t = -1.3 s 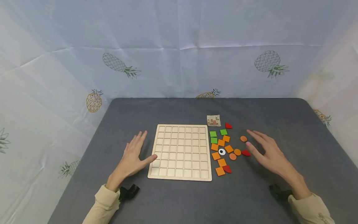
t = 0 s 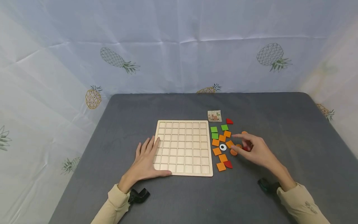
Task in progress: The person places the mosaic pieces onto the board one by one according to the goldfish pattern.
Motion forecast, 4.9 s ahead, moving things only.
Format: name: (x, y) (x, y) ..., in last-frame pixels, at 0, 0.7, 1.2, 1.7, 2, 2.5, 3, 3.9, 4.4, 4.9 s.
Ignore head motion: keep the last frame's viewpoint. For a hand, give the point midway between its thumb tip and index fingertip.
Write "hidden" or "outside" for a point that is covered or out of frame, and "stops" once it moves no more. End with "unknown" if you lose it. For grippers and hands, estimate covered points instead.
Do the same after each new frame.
salmon-orange round tile: (233, 152) (233, 152) (234, 153) (231, 149) (226, 145) (212, 138) (192, 135) (162, 146) (160, 148) (160, 149)
right hand: (234, 145) (235, 158) (234, 157) (232, 153) (226, 149) (213, 142) (193, 138) (160, 148) (159, 150) (158, 151)

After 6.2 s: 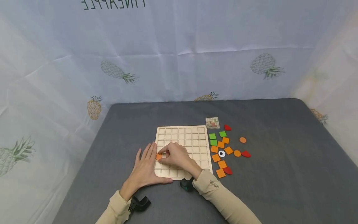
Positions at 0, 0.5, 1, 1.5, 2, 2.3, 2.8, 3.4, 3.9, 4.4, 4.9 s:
right hand: (157, 159) (157, 159) (158, 160) (169, 153) (189, 142) (199, 137) (216, 131) (234, 130) (242, 138) (242, 143) (243, 142)

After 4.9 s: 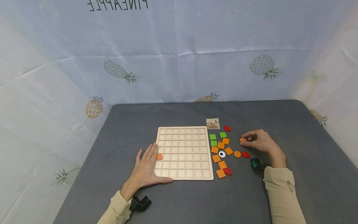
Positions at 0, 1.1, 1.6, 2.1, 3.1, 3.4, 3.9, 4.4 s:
salmon-orange round tile: (243, 140) (237, 132) (226, 128) (214, 127) (181, 131) (171, 135) (162, 139) (161, 142)
right hand: (243, 143) (237, 134) (226, 130) (214, 128) (179, 133) (169, 137) (159, 141) (158, 143)

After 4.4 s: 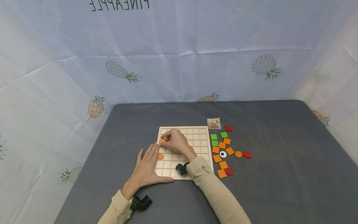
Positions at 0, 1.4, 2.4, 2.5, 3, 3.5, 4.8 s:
right hand: (159, 143) (159, 144) (177, 142) (180, 141) (196, 143) (218, 143) (238, 155)

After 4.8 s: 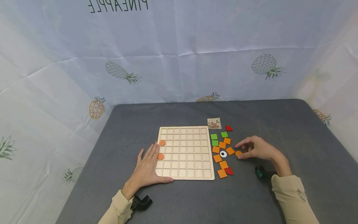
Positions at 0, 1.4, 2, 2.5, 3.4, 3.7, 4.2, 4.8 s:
bright orange round tile: (238, 153) (239, 150) (236, 145) (223, 139) (176, 151) (171, 156) (167, 163) (167, 163)
right hand: (238, 155) (238, 154) (235, 149) (221, 142) (173, 154) (167, 160) (165, 167) (164, 168)

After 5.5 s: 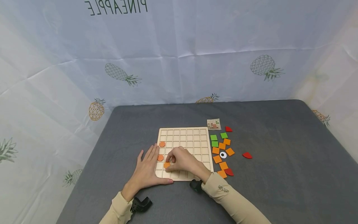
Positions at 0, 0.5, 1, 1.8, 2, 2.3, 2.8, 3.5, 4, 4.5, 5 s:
red quarter-circle tile: (229, 172) (229, 172) (229, 172) (229, 172) (229, 172) (229, 172) (229, 171) (229, 169) (227, 165) (217, 160) (206, 157)
right hand: (165, 169) (169, 163) (195, 159) (220, 171) (222, 173) (223, 174) (229, 175) (231, 175) (228, 172) (218, 167) (207, 163)

